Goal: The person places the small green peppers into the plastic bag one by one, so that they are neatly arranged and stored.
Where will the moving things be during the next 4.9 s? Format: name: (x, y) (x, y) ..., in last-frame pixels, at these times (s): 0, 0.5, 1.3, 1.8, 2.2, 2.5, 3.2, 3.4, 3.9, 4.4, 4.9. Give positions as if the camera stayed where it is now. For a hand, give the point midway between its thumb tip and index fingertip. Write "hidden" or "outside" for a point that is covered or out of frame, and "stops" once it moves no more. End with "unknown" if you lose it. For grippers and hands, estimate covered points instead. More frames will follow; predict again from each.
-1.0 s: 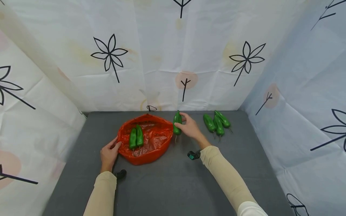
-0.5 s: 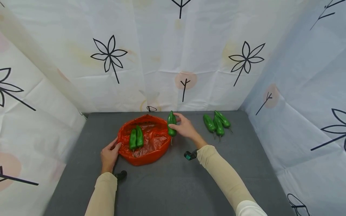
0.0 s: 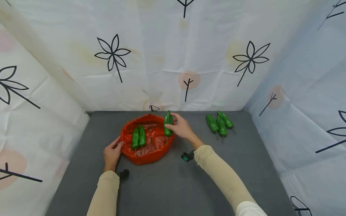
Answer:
small green pepper: (168, 124) (163, 123) (155, 125) (152, 127) (149, 129) (150, 130) (148, 131) stops
right hand: (166, 119) (160, 117) (153, 121) (150, 123) (148, 125) (148, 126) (146, 128) (146, 129) (146, 130) (145, 127) (144, 122)

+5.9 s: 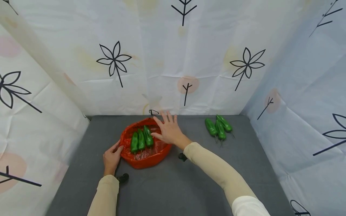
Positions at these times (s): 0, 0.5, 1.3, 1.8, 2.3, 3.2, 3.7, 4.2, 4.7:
right hand: (151, 125) (157, 125) (167, 125) (175, 124) (183, 125) (197, 128) (202, 129) (206, 127) (207, 127)

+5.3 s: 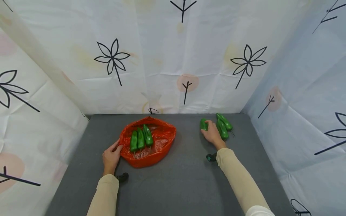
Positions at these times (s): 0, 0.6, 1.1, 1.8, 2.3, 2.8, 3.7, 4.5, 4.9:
small green pepper: (204, 125) (198, 128) (191, 130) (180, 129) (171, 128) (165, 125) (154, 129) stops
right hand: (203, 125) (196, 126) (189, 127) (179, 127) (170, 126) (163, 123) (152, 128) stops

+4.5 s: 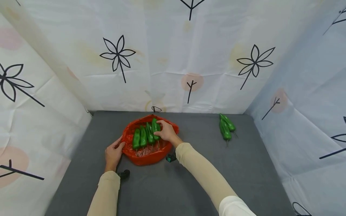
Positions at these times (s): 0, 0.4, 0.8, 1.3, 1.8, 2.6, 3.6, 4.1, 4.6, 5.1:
right hand: (154, 127) (155, 128) (155, 129) (155, 130) (153, 129) (153, 122) (161, 122) unknown

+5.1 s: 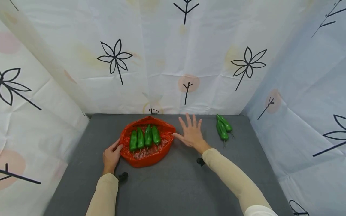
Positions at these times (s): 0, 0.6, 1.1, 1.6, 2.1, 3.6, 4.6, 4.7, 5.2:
small green pepper: (222, 131) (222, 131) (222, 131) (222, 131) hidden (220, 127) (217, 130) (215, 129) (209, 127)

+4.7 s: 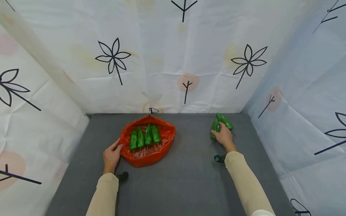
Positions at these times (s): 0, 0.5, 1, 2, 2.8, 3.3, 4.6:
small green pepper: (215, 128) (209, 126) (204, 123) (193, 121) (181, 121) (171, 123) (150, 128)
right hand: (216, 126) (210, 123) (205, 120) (192, 116) (179, 117) (169, 119) (147, 124)

